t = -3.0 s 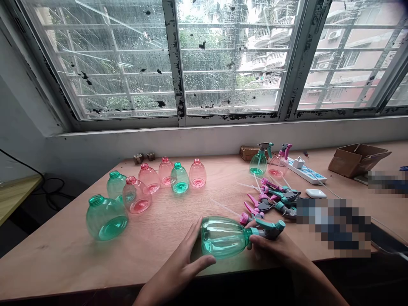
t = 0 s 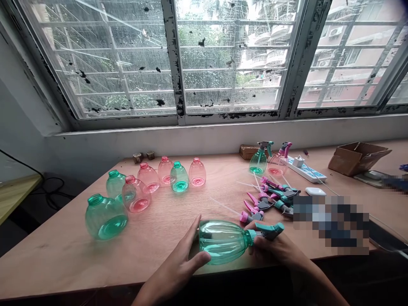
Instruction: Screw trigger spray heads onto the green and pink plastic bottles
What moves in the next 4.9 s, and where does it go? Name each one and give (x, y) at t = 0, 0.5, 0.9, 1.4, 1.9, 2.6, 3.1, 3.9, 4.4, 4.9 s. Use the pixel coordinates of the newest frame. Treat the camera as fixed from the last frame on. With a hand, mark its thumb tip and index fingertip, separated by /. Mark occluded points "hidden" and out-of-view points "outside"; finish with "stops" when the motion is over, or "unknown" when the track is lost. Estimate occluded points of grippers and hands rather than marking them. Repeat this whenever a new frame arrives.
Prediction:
green plastic bottle: (222, 241) (223, 242) (225, 242) (239, 232) (234, 163) (238, 163) stops
teal and grey trigger spray head: (266, 231) (265, 226) (263, 221) (276, 205) (234, 139) (239, 143) stops
pink plastic bottle: (197, 173) (197, 173) (197, 173) (197, 173) (197, 173) (197, 173) (197, 173) (199, 199) (205, 219) (190, 212)
pink and grey trigger spray head: (250, 219) (250, 219) (250, 219) (250, 219) (250, 219) (250, 219) (250, 219) (250, 219) (248, 221) (261, 220)
left hand: (208, 251)/(199, 216) (216, 275)/(209, 220) (219, 273)/(212, 221) (221, 275)/(210, 219) (216, 271)/(214, 226) unknown
right hand: (252, 238)/(247, 237) (252, 226)/(246, 231) (249, 217)/(254, 235) (272, 214)/(273, 217) (233, 143)/(239, 146) (240, 148)/(243, 145) (241, 142)/(246, 135) (206, 184)/(207, 188) (241, 227)/(239, 209) (256, 224)/(252, 214)

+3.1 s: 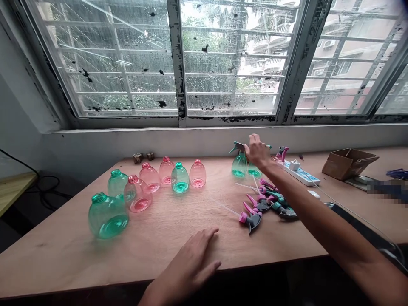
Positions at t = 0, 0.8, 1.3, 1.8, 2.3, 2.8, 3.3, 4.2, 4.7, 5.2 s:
pink plastic bottle: (198, 174) (202, 199) (207, 219) (193, 212) (202, 217) (218, 227) (222, 233) (222, 235) (223, 236) (224, 239)
pink and grey trigger spray head: (252, 221) (252, 221) (248, 221) (261, 220) (269, 224) (257, 226) (262, 227) (263, 237) stops
left hand: (217, 267)/(219, 233) (200, 233)/(182, 204) (204, 230)/(195, 210) (177, 212)/(182, 203) (185, 216)/(188, 205) (211, 243)/(196, 208) (214, 251)/(202, 212) (215, 259)/(203, 211) (215, 253)/(202, 214) (218, 266)/(204, 215)
right hand: (241, 146)/(246, 139) (210, 185)/(209, 189) (241, 228)/(239, 210) (256, 224)/(252, 214) (263, 218)/(258, 216) (253, 222)/(247, 220) (249, 232)/(247, 222) (248, 240)/(246, 236) (247, 239)/(249, 239) (248, 237)/(249, 235)

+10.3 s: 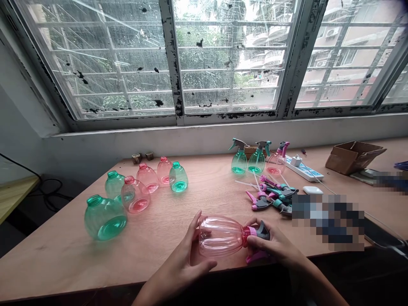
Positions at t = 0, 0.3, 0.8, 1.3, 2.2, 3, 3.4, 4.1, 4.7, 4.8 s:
left hand: (212, 264)/(200, 212) (212, 260)/(200, 213) (213, 261)/(201, 214) (213, 261)/(200, 213) (215, 258)/(203, 215) (216, 257)/(207, 217) (215, 256)/(202, 212) stops
right hand: (247, 238)/(246, 232) (246, 239)/(246, 232) (246, 240)/(247, 233) (246, 240)/(246, 235) (246, 242)/(246, 233) (246, 246)/(246, 235) (246, 249)/(245, 234) (245, 247)/(244, 231) (247, 243)/(246, 230) (246, 242)/(246, 232)

